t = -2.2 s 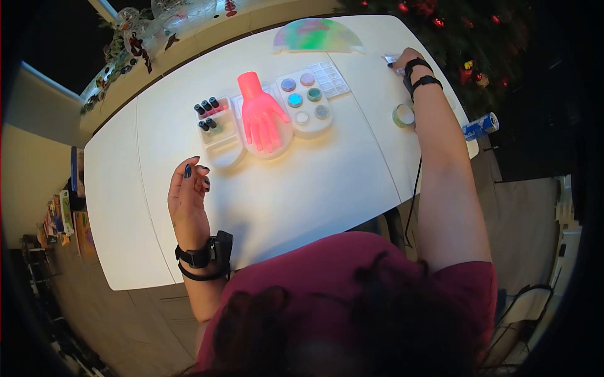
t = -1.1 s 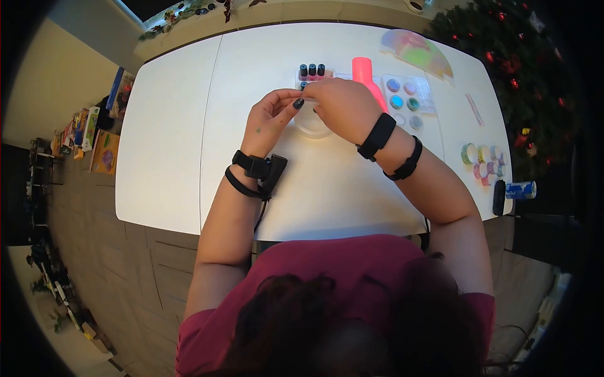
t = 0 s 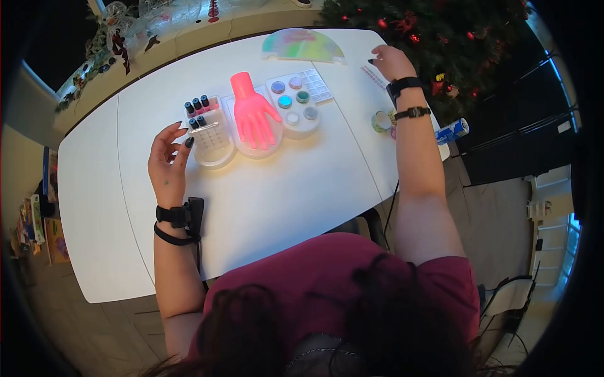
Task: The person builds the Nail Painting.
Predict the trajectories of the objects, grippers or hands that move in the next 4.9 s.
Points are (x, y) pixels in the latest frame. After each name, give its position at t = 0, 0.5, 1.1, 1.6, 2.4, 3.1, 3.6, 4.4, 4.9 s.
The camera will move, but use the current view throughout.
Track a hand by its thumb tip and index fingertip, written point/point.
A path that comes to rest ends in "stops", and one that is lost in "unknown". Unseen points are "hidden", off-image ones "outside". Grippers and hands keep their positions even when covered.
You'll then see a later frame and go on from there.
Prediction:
colorful nail sticker strip: (375, 77) (375, 72) (220, 104) (222, 118) (228, 114) stops
green nail foil roll: (381, 122) (381, 122) (381, 122) (381, 122) (381, 122) (357, 117) (293, 150) (255, 136) (246, 134)
yellow nail foil roll: (397, 115) (397, 115) (397, 115) (397, 115) (397, 115) (397, 115) (396, 115) (275, 127) (262, 136)
left hand: (190, 142)/(182, 123) (179, 135)/(173, 123) (189, 140)/(182, 127) (189, 144)/(184, 127) (216, 162)/(193, 121) (231, 143)/(239, 130) (289, 158)/(289, 160) (246, 141)/(253, 138) (248, 141)/(242, 124)
right hand: (374, 59)/(375, 50) (385, 79)/(388, 80) (235, 91)/(232, 80) (241, 99)/(249, 81) (341, 123)/(323, 106) (368, 130)/(369, 127) (396, 115)/(399, 109) (280, 138)/(282, 123) (274, 140)/(262, 121)

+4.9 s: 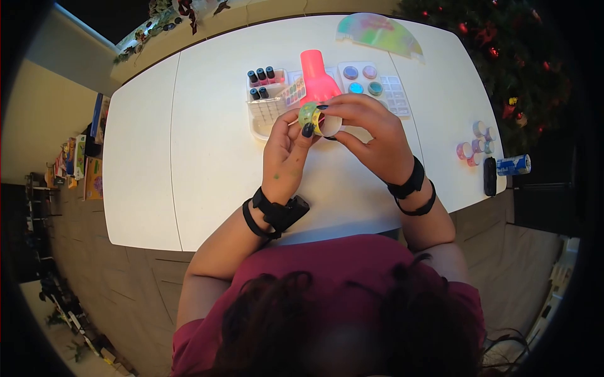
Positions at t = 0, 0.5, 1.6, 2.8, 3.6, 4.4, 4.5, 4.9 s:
green nail foil roll: (310, 117) (325, 130) (349, 159) (346, 158) (342, 164) stops
pale patterned nail foil roll: (479, 129) (479, 129) (360, 153) hidden hidden hidden hidden hidden
lilac nail foil roll: (490, 134) (490, 134) (490, 134) (489, 133) (343, 167) (343, 178) (343, 177) (343, 173)
left hand: (310, 126)/(307, 106) (314, 134)/(317, 111) (339, 152)/(350, 148) (335, 150)/(347, 144) (335, 156)/(347, 152) (329, 158)/(340, 159) stops
right hand: (338, 132)/(329, 109) (371, 145)/(370, 100) (372, 169)/(372, 164) (488, 131)/(496, 131) (352, 173)/(351, 162) (351, 182)/(350, 168) (351, 182)/(349, 169) (353, 183)/(345, 170)

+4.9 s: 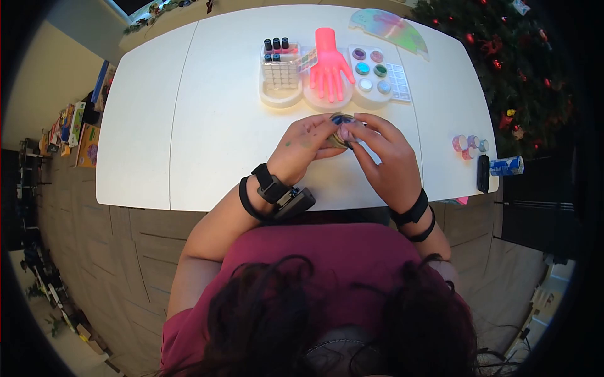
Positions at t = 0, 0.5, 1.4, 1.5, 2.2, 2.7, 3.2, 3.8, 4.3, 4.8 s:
pink patterned nail foil roll: (460, 143) (460, 143) (367, 134) (357, 135) (356, 131) (346, 133) (346, 137) hidden hidden hidden
right hand: (355, 143)/(350, 127) (411, 137)/(421, 94) (375, 142)/(374, 125) (364, 144)/(361, 125) (356, 135)/(355, 120) (350, 138)/(351, 130) (350, 140)/(349, 130) (348, 142)/(347, 123) (478, 134)/(483, 126) (471, 134)/(477, 130)

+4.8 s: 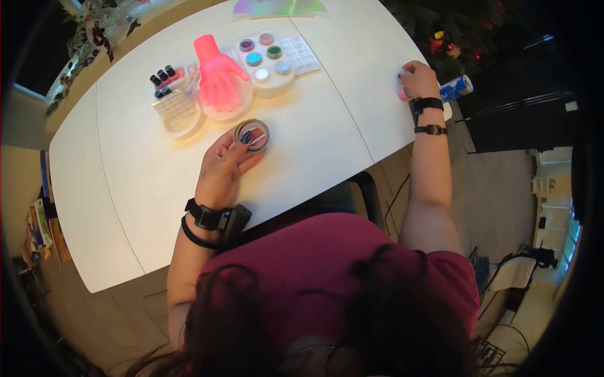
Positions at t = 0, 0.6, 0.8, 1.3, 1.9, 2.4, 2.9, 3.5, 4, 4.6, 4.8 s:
light purple nail foil roll: (404, 76) (259, 135) (255, 133) hidden hidden hidden hidden hidden hidden hidden hidden
teal floral nail foil roll: (413, 79) (413, 79) (413, 79) (413, 79) (402, 63) (263, 133) (267, 140) (268, 138) (275, 135) (250, 139) (255, 145)
left hand: (242, 137)/(250, 123) (241, 136)/(249, 123) (243, 136)/(250, 124) (238, 133)/(247, 121) (230, 125)/(246, 114) (243, 135)/(247, 118) (249, 141)/(248, 120) (248, 139)/(248, 119) (245, 144)/(239, 124) (233, 137)/(254, 134) (240, 141)/(256, 146)
right hand: (401, 73)/(407, 66) (262, 138)/(257, 129) (260, 140)/(254, 131) (329, 85)/(330, 52) (402, 61)/(399, 52) (273, 142)/(260, 127) (270, 149)/(263, 136) (272, 144)/(265, 127) (276, 139)/(268, 125) (261, 148)/(258, 131) (261, 142)/(249, 125)

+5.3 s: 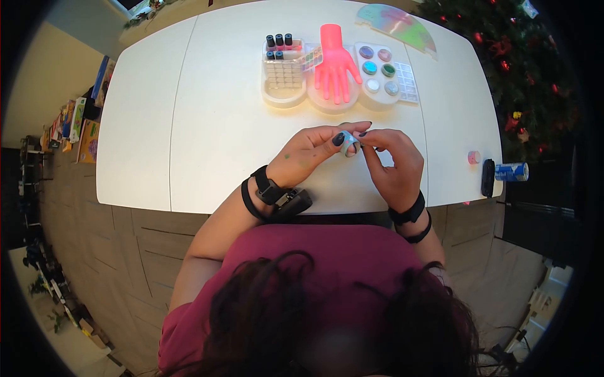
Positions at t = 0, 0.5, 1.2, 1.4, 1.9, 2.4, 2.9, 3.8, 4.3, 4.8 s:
teal floral nail foil roll: (348, 143) (329, 121) (322, 113) (341, 132) (357, 161) (342, 140) (363, 159) (382, 154) (365, 136) (348, 137)
left hand: (344, 136)/(353, 151) (320, 113)/(345, 116) (311, 101)/(334, 105) (333, 126)/(349, 131) (351, 168)/(355, 177) (341, 144)/(359, 151) (359, 163)/(366, 169) (356, 161)/(363, 151) (328, 103)/(333, 105) (290, 84)/(318, 96)
right hand: (366, 142)/(365, 135) (347, 164)/(349, 150) (357, 200)/(354, 188) (395, 175)/(405, 171) (435, 116)/(437, 120) (342, 176)/(351, 174) (367, 142)/(383, 113) (381, 147)/(366, 136) (367, 137)/(363, 127) (355, 140)/(350, 132)

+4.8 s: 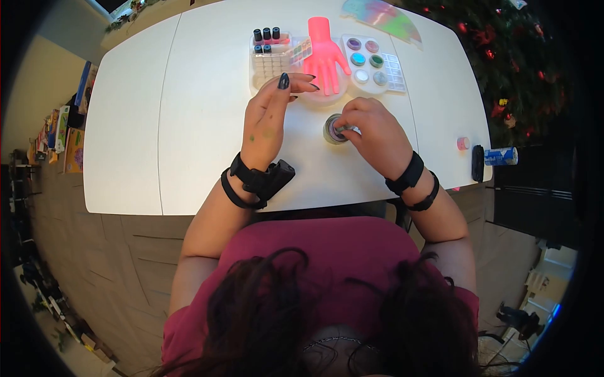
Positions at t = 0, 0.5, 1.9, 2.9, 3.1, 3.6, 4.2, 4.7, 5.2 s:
teal floral nail foil roll: (341, 127) (338, 129) (357, 131) hidden hidden hidden hidden hidden hidden
pink floral nail foil roll: (462, 143) (462, 143) (455, 124) (341, 131) (350, 140) (344, 148) (345, 131) (345, 128) (350, 136)
left hand: (282, 76)/(310, 88) (303, 88)/(325, 100) (319, 98)/(335, 102) (337, 142)/(352, 132) (343, 149)/(355, 146) (349, 153)/(358, 158) (342, 138)/(354, 136) (326, 117)/(350, 122) (313, 110)/(328, 108)
right hand: (347, 131)/(342, 123) (341, 134)/(339, 126) (452, 127)/(456, 118) (348, 137)/(351, 128) (371, 114)/(371, 109) (334, 141)/(332, 135) (349, 132)/(362, 105) (349, 133)/(347, 116) (356, 136)/(350, 127)

